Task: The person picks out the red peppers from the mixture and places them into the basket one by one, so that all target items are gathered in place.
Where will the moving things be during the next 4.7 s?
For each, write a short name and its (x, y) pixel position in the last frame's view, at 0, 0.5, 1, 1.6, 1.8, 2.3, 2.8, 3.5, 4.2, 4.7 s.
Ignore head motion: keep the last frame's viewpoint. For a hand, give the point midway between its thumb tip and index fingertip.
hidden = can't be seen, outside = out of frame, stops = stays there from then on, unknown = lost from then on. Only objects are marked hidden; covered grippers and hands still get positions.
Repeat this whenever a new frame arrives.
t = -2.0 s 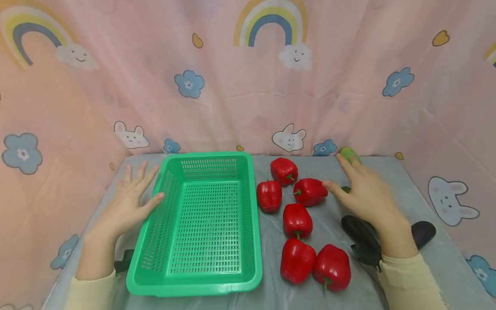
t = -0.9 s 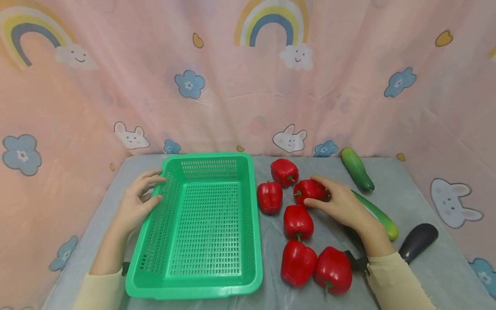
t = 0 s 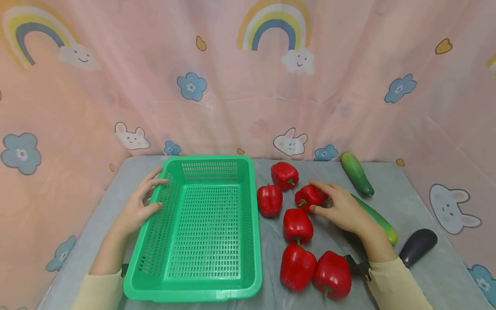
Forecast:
red bell pepper: (312, 198) (316, 199) (320, 190) (309, 176) (304, 174) (295, 173) (281, 170) (258, 165) (235, 158) (219, 157)
right hand: (320, 196) (325, 196) (330, 188) (319, 175) (313, 174) (301, 174) (290, 171) (268, 165) (245, 157) (229, 157)

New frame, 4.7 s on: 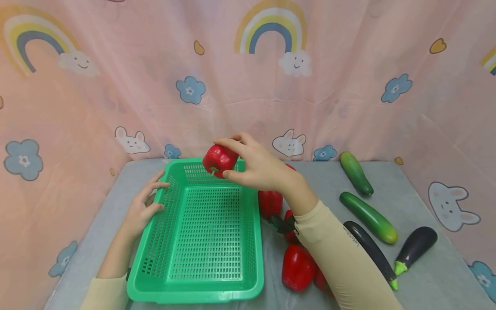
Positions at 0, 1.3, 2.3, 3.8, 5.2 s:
red bell pepper: (220, 160) (196, 172) (186, 182) (189, 191) (190, 191)
right hand: (230, 159) (204, 170) (195, 181) (197, 193) (196, 185)

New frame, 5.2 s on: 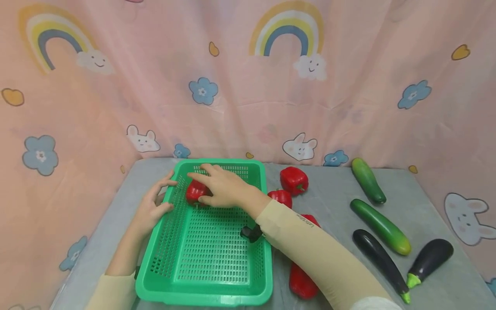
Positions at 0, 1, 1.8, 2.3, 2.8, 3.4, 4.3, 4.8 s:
right hand: (205, 186) (200, 185) (222, 175) (242, 166) (266, 160) (284, 157) (295, 169) (295, 178)

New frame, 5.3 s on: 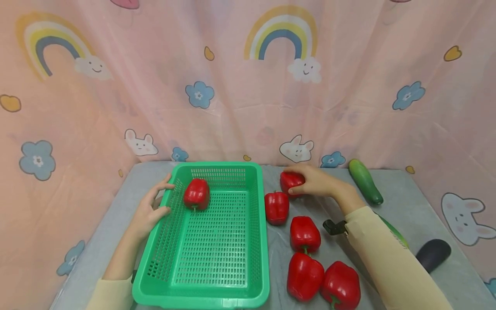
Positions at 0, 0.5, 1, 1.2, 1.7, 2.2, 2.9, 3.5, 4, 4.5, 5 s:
red bell pepper: (293, 183) (295, 184) (294, 181) (294, 180) (287, 177) (279, 176) (263, 176) (249, 177) (239, 177) (233, 178) (227, 182)
right hand: (296, 181) (299, 181) (298, 177) (298, 175) (291, 172) (282, 173) (267, 173) (253, 174) (246, 173) (238, 175) (233, 179)

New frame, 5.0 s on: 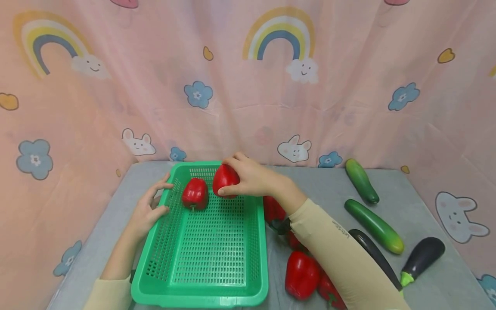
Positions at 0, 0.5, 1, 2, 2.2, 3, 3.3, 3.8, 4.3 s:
red bell pepper: (226, 181) (222, 186) (219, 190) stops
right hand: (232, 178) (227, 185) (223, 187) (222, 191) (221, 191) (220, 186) (223, 183) (225, 180) (238, 177)

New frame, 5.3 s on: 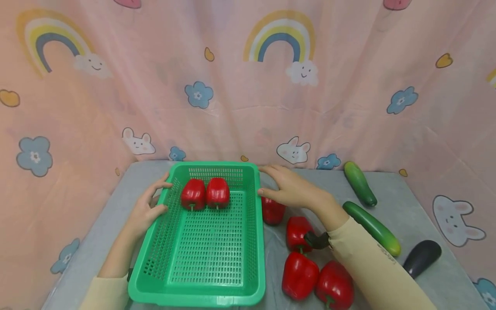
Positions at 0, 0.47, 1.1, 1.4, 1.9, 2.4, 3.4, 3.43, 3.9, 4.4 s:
red bell pepper: (273, 210) (273, 210) (273, 208) (273, 208) (273, 208) (274, 203) (277, 181) (277, 181) (272, 178) (261, 175)
right hand: (268, 180) (275, 186) (284, 205) (285, 206) (283, 205) (284, 201) (286, 180) (286, 180) (281, 176) (271, 174)

